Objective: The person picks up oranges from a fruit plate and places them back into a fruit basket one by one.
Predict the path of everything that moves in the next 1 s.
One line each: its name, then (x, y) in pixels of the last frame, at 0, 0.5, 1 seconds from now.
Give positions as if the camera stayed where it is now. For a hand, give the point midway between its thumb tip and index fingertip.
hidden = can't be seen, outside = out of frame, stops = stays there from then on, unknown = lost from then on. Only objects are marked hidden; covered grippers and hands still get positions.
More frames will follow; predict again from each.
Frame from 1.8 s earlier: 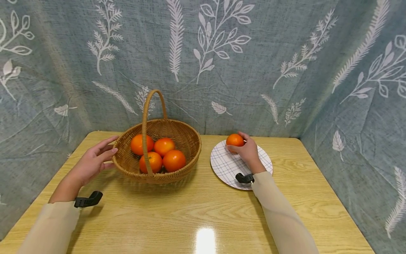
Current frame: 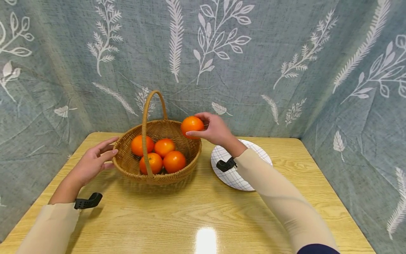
orange: (192, 128) (182, 136) (180, 141)
right hand: (183, 125) (172, 135) (171, 141)

